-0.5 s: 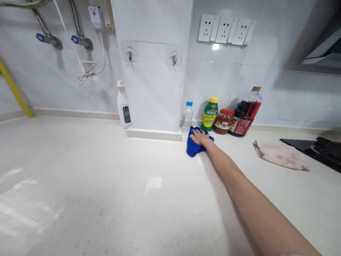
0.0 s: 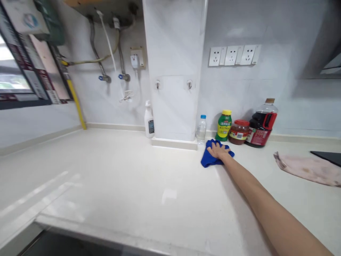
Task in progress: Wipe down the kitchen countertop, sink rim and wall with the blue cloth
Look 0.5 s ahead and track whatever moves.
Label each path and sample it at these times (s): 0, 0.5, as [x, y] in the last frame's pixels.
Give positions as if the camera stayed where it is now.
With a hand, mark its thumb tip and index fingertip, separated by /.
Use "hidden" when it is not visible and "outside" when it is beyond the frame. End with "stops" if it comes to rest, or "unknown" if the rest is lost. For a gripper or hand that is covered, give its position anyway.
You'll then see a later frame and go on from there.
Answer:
blue cloth: [214, 154] [212, 170]
right hand: [208, 147]/[213, 143] [201, 161]/[204, 154]

